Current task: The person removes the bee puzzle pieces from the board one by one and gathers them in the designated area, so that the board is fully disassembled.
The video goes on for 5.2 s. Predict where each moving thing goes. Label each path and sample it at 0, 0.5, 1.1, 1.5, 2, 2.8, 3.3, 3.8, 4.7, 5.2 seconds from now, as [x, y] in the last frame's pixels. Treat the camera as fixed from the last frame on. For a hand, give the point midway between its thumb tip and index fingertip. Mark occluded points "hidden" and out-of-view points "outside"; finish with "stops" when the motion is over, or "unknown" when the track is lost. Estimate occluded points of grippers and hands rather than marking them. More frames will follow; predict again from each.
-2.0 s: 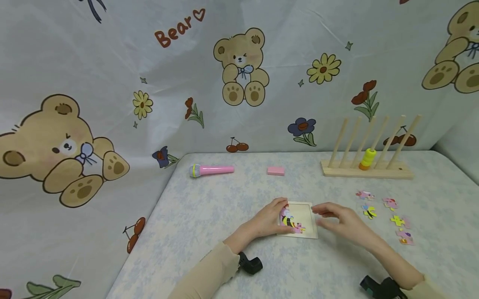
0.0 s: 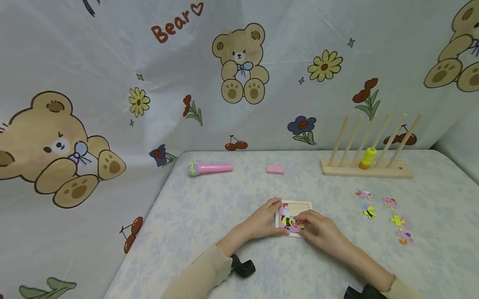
pink puzzle piece with bee stripe tip: [296, 226] [307, 216] [370, 224] [372, 227] stops
pink corner puzzle piece with red flower: [284, 206] [284, 206] [284, 206] [284, 206] [284, 206] [283, 206] [283, 205] [284, 205] [331, 181] [340, 189]
right hand: [302, 227] [315, 216] [377, 224] [379, 228] [355, 205] [290, 210] [290, 211] [290, 210] [337, 182] [348, 188]

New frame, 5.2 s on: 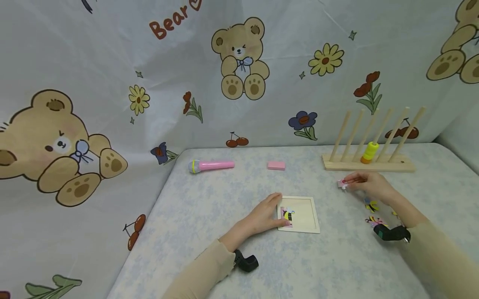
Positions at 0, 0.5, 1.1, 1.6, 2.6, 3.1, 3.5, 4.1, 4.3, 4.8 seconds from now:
pink edge puzzle piece with bee wing and stripes: [287, 211] [287, 211] [287, 211] [287, 212] [288, 212] [288, 210] [312, 195] [350, 203] stops
right hand: [350, 184] [347, 182] [296, 205] [292, 212] [291, 213] [293, 210] [316, 194] [353, 201] [353, 201] [304, 204]

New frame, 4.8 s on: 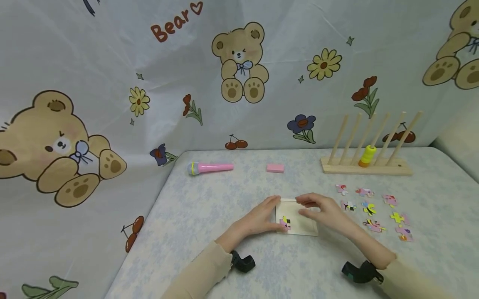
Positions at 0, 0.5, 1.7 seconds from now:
right hand: [303, 206] [288, 222] unknown

